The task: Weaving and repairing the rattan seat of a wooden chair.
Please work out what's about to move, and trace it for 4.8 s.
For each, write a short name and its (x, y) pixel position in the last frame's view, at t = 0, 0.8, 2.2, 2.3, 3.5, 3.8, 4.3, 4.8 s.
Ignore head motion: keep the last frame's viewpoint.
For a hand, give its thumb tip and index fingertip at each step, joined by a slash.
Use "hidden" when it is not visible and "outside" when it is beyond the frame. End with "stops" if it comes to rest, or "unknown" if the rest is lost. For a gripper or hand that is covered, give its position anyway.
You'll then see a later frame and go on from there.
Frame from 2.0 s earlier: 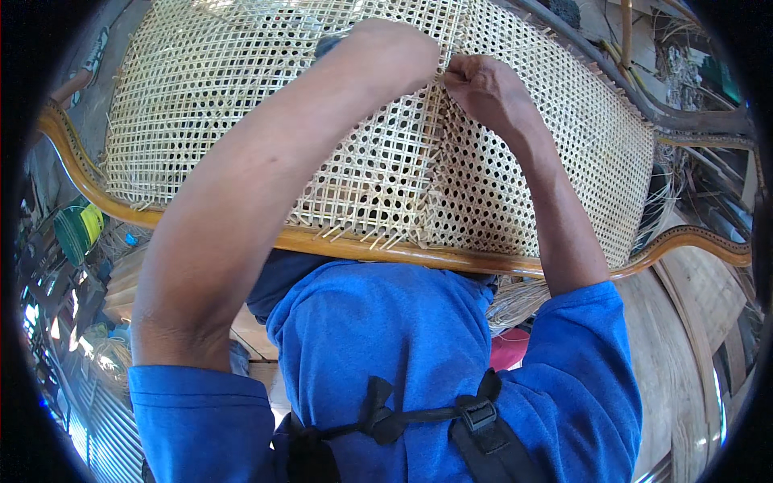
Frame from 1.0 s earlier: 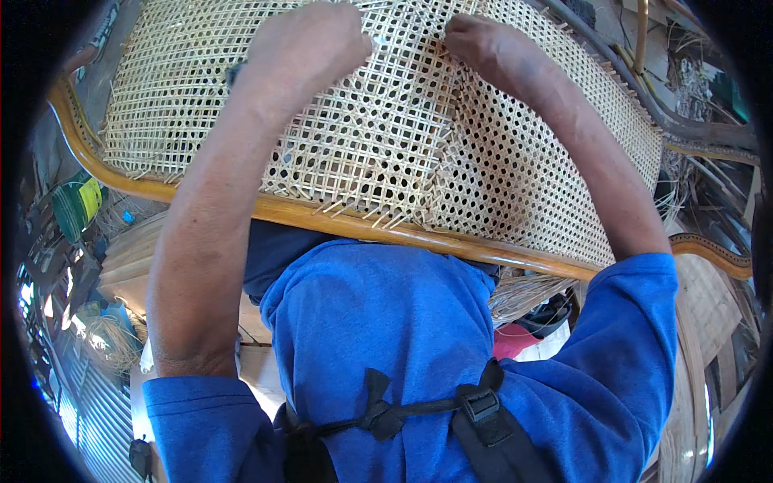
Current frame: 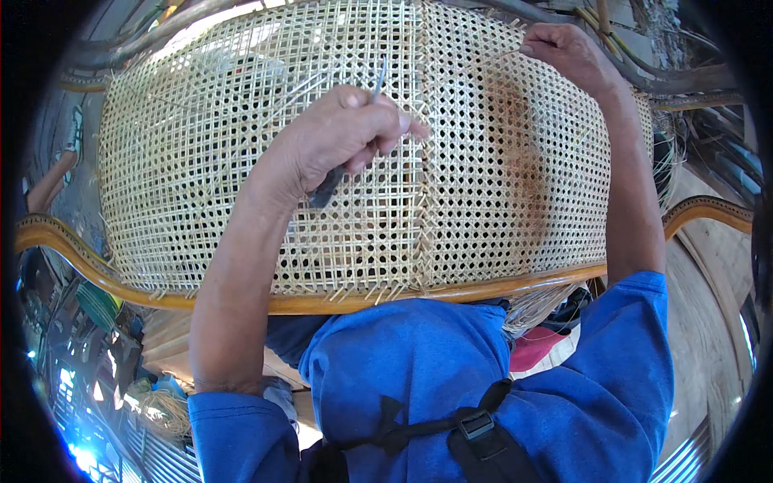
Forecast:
small knife with dark wrapped handle: (355, 130) (231, 296) (230, 301) (230, 300) (225, 296) (225, 292) (214, 308) (207, 320)
thin rattan strand: (489, 63) (424, 95) (387, 104) (393, 108) (401, 112) (405, 94) (411, 104) (412, 99)
left hand: (379, 133)/(361, 155) (256, 294)/(262, 308) (254, 299)/(251, 315) (254, 297)/(252, 314) (248, 287)/(259, 300) (250, 279)/(264, 286) (227, 287)/(240, 301) (221, 305)/(231, 316)
right hand: (519, 47)/(527, 50) (462, 77)/(466, 78) (445, 62)/(452, 71) (449, 65)/(450, 71) (445, 64)/(448, 64) (433, 59)/(428, 53) (433, 72)/(432, 68) (436, 73)/(443, 70)

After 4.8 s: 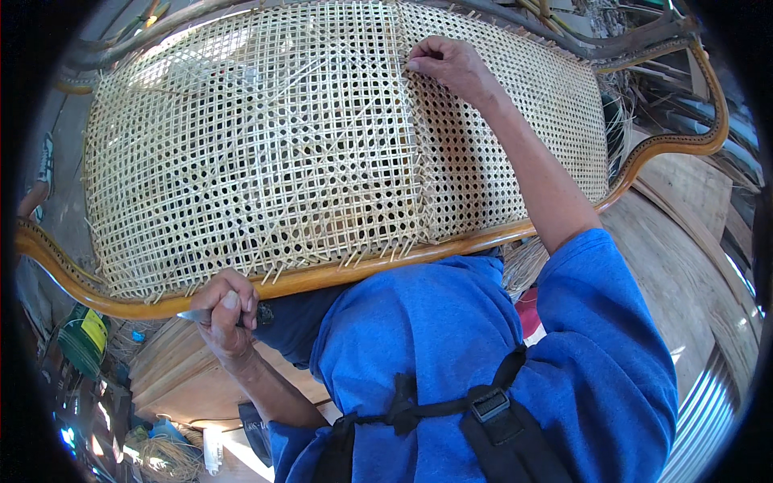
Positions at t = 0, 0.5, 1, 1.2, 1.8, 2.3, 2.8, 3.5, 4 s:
small knife with dark wrapped handle: (213, 316) (216, 324) (243, 321) (224, 333) (241, 352) (366, 129) (316, 125) (297, 104) (295, 123)
thin rattan strand: (399, 75) (392, 72) (289, 245) (242, 287) (235, 303) (506, 66) (369, 103) (367, 91) (363, 106)
left hand: (228, 295)/(238, 311) (235, 308)/(243, 322) (262, 300)/(269, 316) (234, 309)/(248, 314) (237, 323)/(249, 315) (371, 111)/(375, 131) (338, 116)/(323, 126) (345, 107)/(317, 118) (329, 114)/(313, 116)
right hand: (407, 61)/(411, 59) (397, 61)/(417, 61) (396, 55)/(410, 58) (374, 68)/(396, 57) (242, 288)/(246, 271) outside (381, 95)/(395, 103) (379, 82)/(387, 86) (376, 105)/(382, 111)

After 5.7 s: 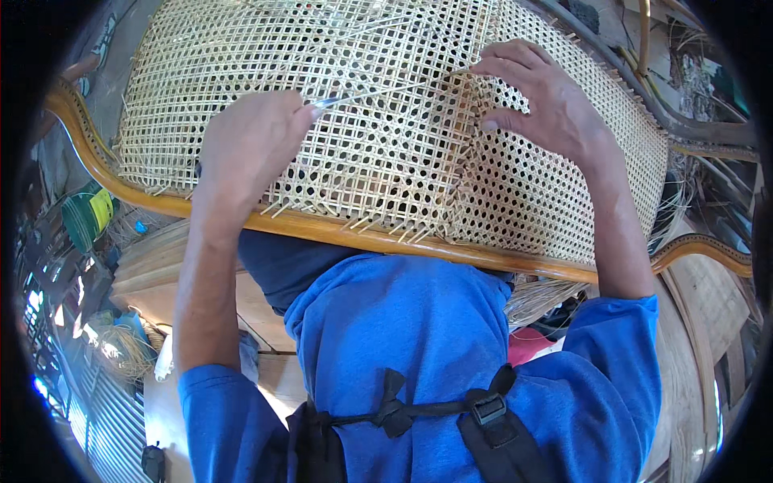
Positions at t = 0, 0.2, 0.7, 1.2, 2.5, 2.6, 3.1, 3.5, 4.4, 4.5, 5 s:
small knife with dark wrapped handle: (290, 118) (277, 133) (205, 205) (335, 122) (262, 174) (261, 169) (262, 172) (261, 173) (437, 58) (435, 56) (444, 45)
thin rattan strand: (399, 88) (392, 93) (431, 86) (435, 84) (489, 57) (487, 61) (476, 61) (470, 49) (503, 51) (502, 49) (497, 46)
left hand: (323, 108)/(292, 123) (291, 128)/(263, 148) (209, 207)/(199, 225) (350, 119)/(334, 115) (289, 180)/(283, 193) (288, 173)/(283, 189) (288, 176)/(281, 190) (286, 177)/(283, 193) (469, 55)/(460, 62) (466, 56)/(458, 62) (471, 51)/(455, 54)
right hand: (480, 100)/(484, 71) (481, 78)/(474, 60) (454, 73)/(459, 64) (458, 71)/(466, 67) (508, 46)/(511, 53) (499, 51)/(505, 56) (486, 65)/(483, 52) (487, 58)/(491, 54) (528, 48)/(524, 47) (526, 47)/(521, 45) (521, 46)/(518, 48)

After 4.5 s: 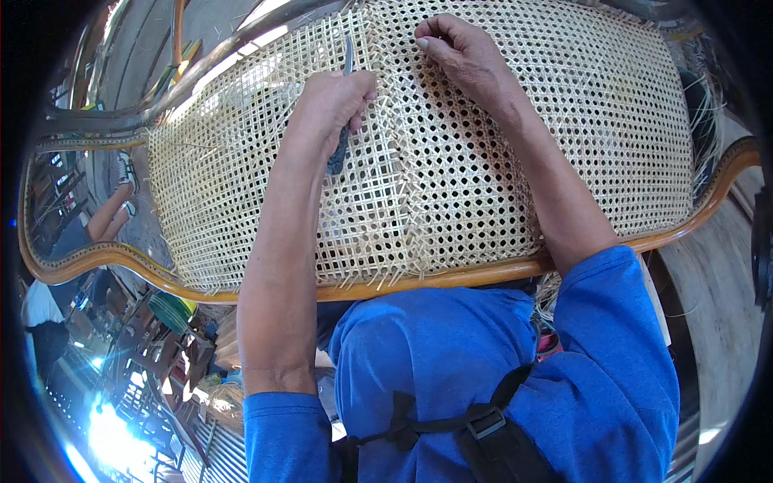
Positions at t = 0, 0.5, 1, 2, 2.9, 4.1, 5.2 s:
small knife with dark wrapped handle: (343, 111) (350, 91) (308, 181) (317, 183) (312, 213) (292, 200) (300, 171)
thin rattan strand: (399, 58) (395, 57) (380, 80) (393, 84) (396, 78) (330, 103) (350, 143)
left hand: (371, 91)/(367, 101) (378, 79)/(367, 90) (323, 179)/(308, 193) (324, 188)/(326, 205) (318, 209)/(316, 227) (299, 163)/(302, 187) (317, 164)/(315, 163)
right hand: (417, 39)/(419, 37) (412, 42)/(415, 44) (387, 59)/(391, 61) (398, 78)/(399, 68) (398, 73)/(406, 67) outside/(325, 3) (360, 139)/(376, 141)

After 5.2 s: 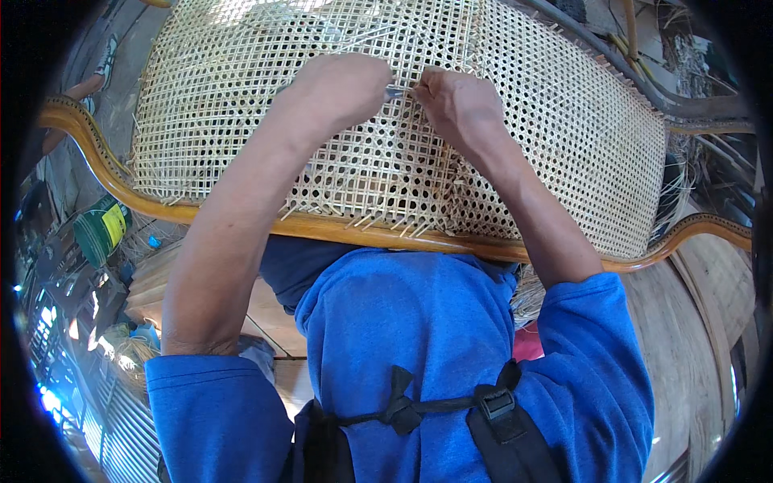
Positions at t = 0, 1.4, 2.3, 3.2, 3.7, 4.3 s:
small knife with dark wrapped handle: (350, 93) (314, 88) (297, 128) (351, 120) (346, 113) (309, 141)
thin rattan strand: (407, 92) (402, 92) (408, 92) (427, 85) (423, 85) (417, 89)
left hand: (377, 92)/(368, 93) (379, 94)/(355, 89) (346, 107)/(317, 119) (365, 111)/(355, 114) (358, 120)/(339, 129) (327, 143)/(313, 163)
right hand: (422, 91)/(431, 101) (412, 100)/(412, 95) (441, 95)/(453, 92) (444, 87)/(443, 85) (435, 84)/(444, 82) (430, 83)/(439, 73)

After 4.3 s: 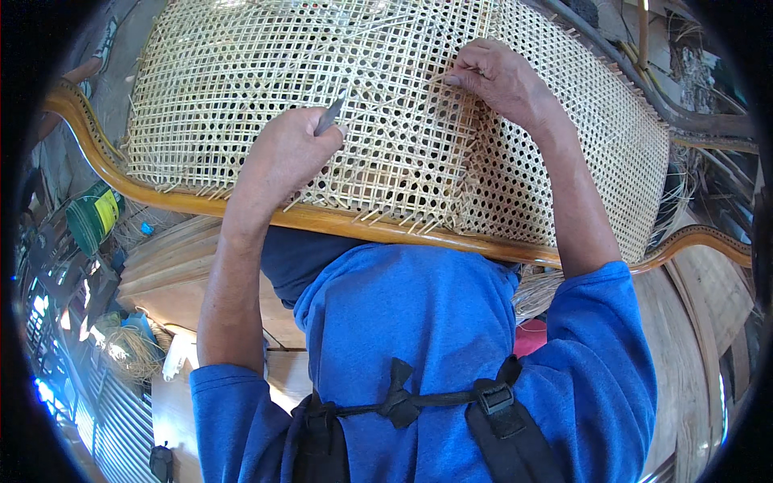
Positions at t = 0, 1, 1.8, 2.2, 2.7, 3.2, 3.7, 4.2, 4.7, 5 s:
small knife with dark wrapped handle: (319, 128) (245, 223) (265, 200) (331, 133) (373, 123) (160, 294) (421, 43) (409, 29) (234, 204) (189, 289)
thin rattan strand: (435, 82) (467, 74) (542, 59) (453, 77) (472, 72) (494, 57) hidden hidden hidden hidden
left hand: (339, 131)/(322, 151) (249, 184)/(266, 193) (281, 181)/(290, 193) (342, 134)/(329, 123) (423, 93)/(416, 112) (175, 267)/(178, 269) (467, 42)/(450, 44) (483, 51)/(445, 43) unknown
right hand: (449, 77)/(458, 68) (502, 54)/(489, 68) (612, 18)/(606, 25) (497, 77)/(493, 73) (521, 44)/(514, 40) (518, 46)/(511, 39) (537, 61)/(536, 54) (532, 59)/(531, 51) (538, 54)/(533, 47) (540, 51)/(536, 42)

